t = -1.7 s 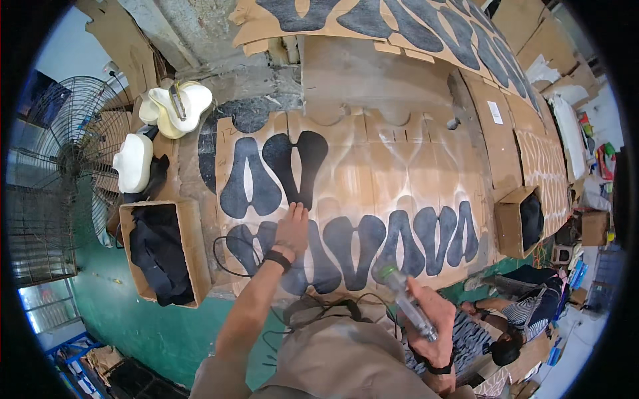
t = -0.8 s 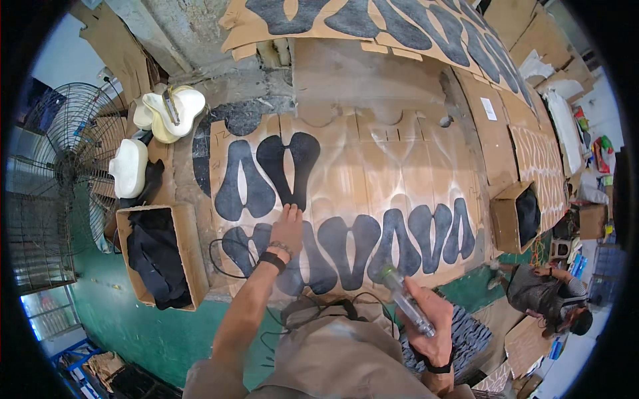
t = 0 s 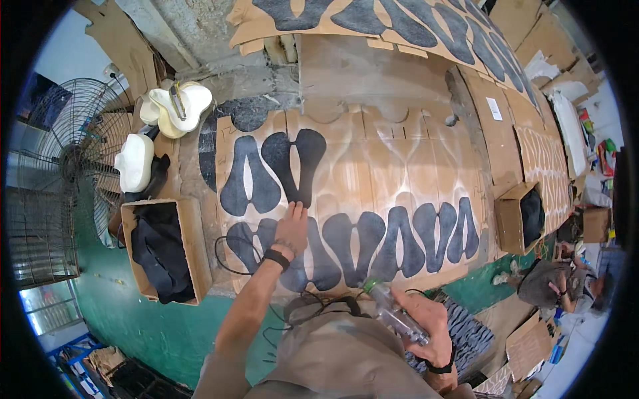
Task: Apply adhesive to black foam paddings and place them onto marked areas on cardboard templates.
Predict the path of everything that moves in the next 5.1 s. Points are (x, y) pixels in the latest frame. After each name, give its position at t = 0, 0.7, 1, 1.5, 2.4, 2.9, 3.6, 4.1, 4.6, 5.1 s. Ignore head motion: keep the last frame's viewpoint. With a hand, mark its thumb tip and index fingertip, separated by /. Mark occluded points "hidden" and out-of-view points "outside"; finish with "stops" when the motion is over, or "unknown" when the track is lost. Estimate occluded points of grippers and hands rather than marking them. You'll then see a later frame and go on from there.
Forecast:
metal spray gun with green collar: (395, 312) (401, 315) (405, 309) (407, 301) (400, 301) (406, 302) (404, 311) (402, 319) (409, 304) (406, 314)
left hand: (300, 236)/(303, 209) (298, 242)/(302, 226) (291, 257)/(296, 244) (301, 236)/(303, 225) (301, 236)/(303, 226) (301, 234)/(303, 229) (301, 236)/(303, 228) (300, 249)/(304, 244) (267, 263)/(272, 257) (191, 254)/(173, 250)
right hand: (401, 334)/(396, 286) (407, 330)/(400, 291) (407, 330)/(403, 291) (409, 313)/(413, 276) (403, 319)/(402, 277) (405, 313)/(411, 280) (406, 335)/(404, 290) (408, 338)/(403, 297) (405, 318)/(410, 287) (411, 329)/(408, 291)

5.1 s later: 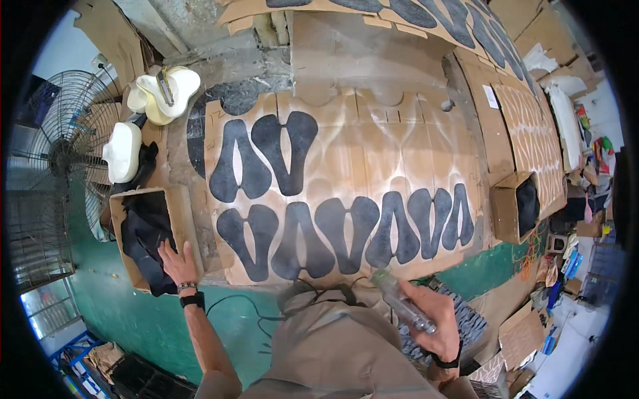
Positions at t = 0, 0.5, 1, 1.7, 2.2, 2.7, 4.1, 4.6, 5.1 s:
metal spray gun with green collar: (403, 302) (399, 302) (400, 300) (385, 277) (392, 284) (402, 291) (417, 286) (398, 331) (382, 347)
left hand: (183, 242)/(165, 239) (189, 242)/(178, 241) (189, 242)/(181, 242) (190, 243)/(183, 244) (191, 242)/(184, 243) (190, 242)/(180, 242) (189, 241)/(181, 241) (190, 238)/(185, 240) (194, 235)/(190, 237)
right hand: (408, 318)/(405, 279) (406, 322)/(399, 281) (405, 323)/(399, 278) (388, 291)/(385, 248) (391, 295)/(389, 260) (402, 300)/(403, 267) (410, 297)/(419, 265) (392, 342)/(398, 314) (373, 356)/(382, 333)

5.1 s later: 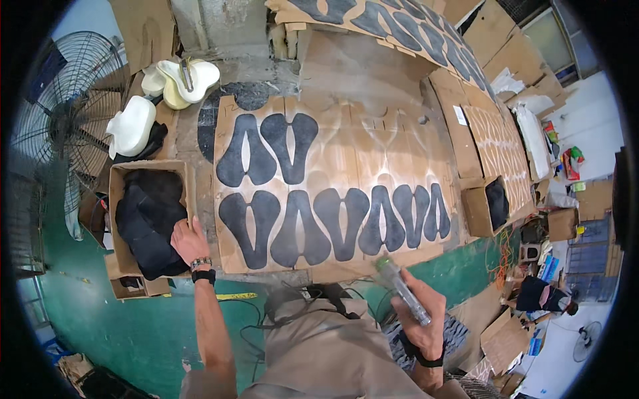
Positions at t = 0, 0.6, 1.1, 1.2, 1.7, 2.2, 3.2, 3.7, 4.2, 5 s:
metal spray gun with green collar: (402, 290) (394, 302) (398, 316) (401, 317) (361, 308) (348, 307) (367, 304) (395, 269) (389, 265) (386, 268)
black saddle-shaped foam padding: hidden hidden hidden hidden hidden (146, 225) (149, 223) (218, 263) (295, 258) (337, 194)
left hand: (193, 218)/(186, 222) (197, 217)/(189, 219) (199, 217)/(190, 220) (199, 217)/(190, 219) (183, 222)/(179, 219) (158, 240)/(153, 236) (162, 236)/(159, 235) (210, 257)/(212, 255) (273, 250)/(284, 250) (326, 181)/(329, 184)
right hand: (393, 305)/(401, 274) (382, 313)/(396, 283) (383, 322)/(398, 296) (385, 325)/(398, 300) (359, 318)/(364, 297) (347, 319)/(352, 297) (366, 311)/(362, 296) (396, 276)/(389, 262) (394, 272)/(390, 262) (390, 271)/(391, 267)

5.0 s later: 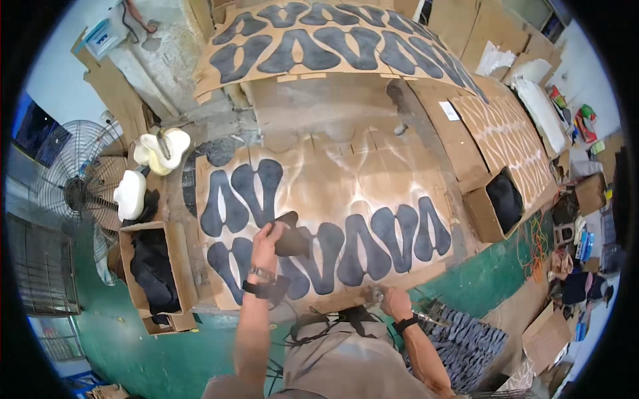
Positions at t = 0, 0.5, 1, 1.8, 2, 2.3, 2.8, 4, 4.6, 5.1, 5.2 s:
metal spray gun with green collar: (377, 295) (377, 298) (376, 298) (378, 297) (378, 295) (379, 296) (378, 295) (377, 295) (382, 297) (407, 296) (410, 299)
black saddle-shaped foam padding: (290, 235) (314, 177) (293, 155) (301, 189) (300, 191) (300, 191) (297, 193) (303, 193) stops
left hand: (279, 224)/(284, 226) (309, 168)/(307, 169) (292, 161)/(295, 163) (285, 211)/(292, 204) (284, 217)/(291, 209) (284, 217)/(293, 211) (282, 217)/(293, 211) (291, 222)/(294, 229) (328, 238)/(315, 214) stops
right hand: (381, 298)/(383, 293) (382, 306)/(382, 296) (383, 305)/(382, 294) (385, 303)/(381, 292) (385, 302)/(382, 293) (385, 300)/(382, 293) (384, 301)/(383, 294) (385, 301)/(384, 295) (387, 304)/(384, 293) (406, 307)/(408, 284) (407, 310)/(410, 283)

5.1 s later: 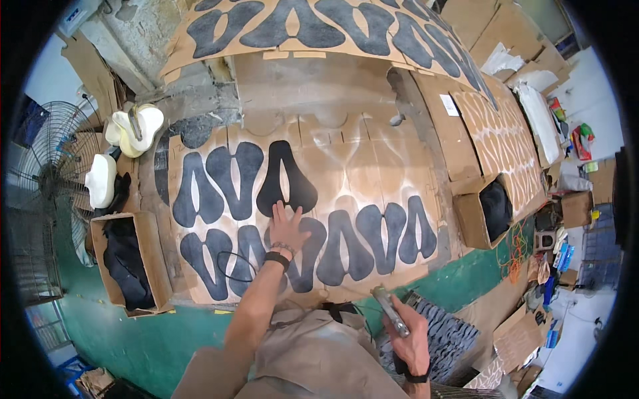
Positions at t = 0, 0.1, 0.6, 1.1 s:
metal spray gun with green collar: (390, 311) (395, 319) (393, 328) (386, 315)
right hand: (388, 322)/(393, 299) (390, 330)/(397, 303) (396, 347)/(392, 305) (390, 335)/(387, 291)

